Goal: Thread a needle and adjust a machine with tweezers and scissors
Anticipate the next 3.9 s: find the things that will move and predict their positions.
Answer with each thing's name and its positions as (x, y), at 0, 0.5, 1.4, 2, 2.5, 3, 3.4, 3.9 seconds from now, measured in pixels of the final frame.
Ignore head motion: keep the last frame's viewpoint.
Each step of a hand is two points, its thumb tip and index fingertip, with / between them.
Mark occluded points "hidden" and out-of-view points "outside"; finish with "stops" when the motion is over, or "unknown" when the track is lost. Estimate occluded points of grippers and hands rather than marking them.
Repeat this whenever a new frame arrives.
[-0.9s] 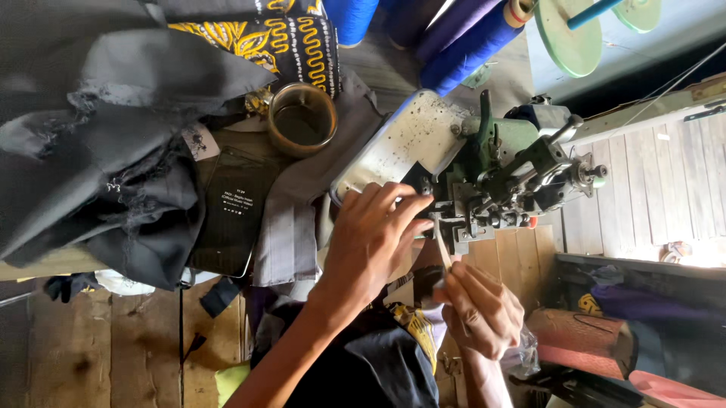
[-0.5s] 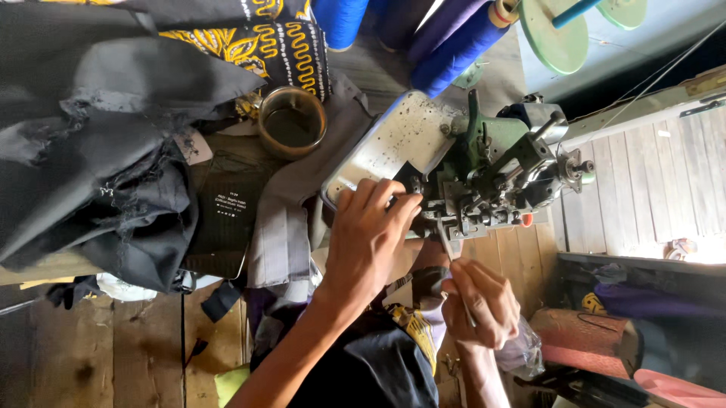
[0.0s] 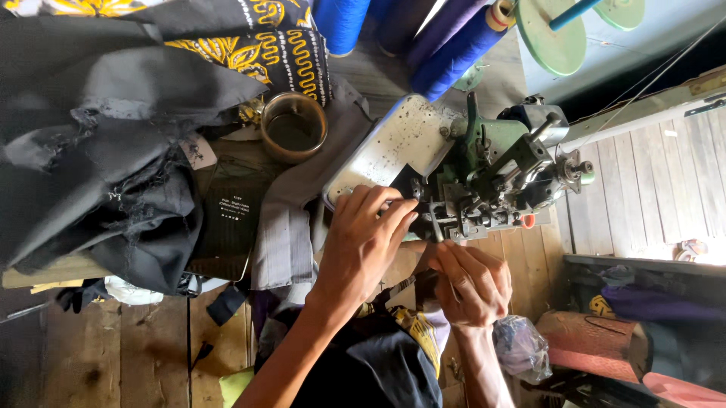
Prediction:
curved metal tweezers: (439, 235) (417, 257) (461, 254) (429, 235) (442, 235) (425, 234) (383, 268) (465, 271)
left hand: (413, 216)/(414, 203) (442, 223)/(432, 211) (412, 230)/(405, 226) (404, 232)/(405, 206) (413, 230)/(412, 210) (412, 229)/(411, 207) (430, 229)/(421, 202) (434, 218)/(423, 204)
right hand: (438, 257)/(435, 249) (437, 304)/(424, 282) (468, 279)/(467, 270) (440, 264)/(433, 256) (443, 260)/(442, 257) (440, 269)/(422, 260) (410, 312)/(408, 314) (469, 310)/(470, 297)

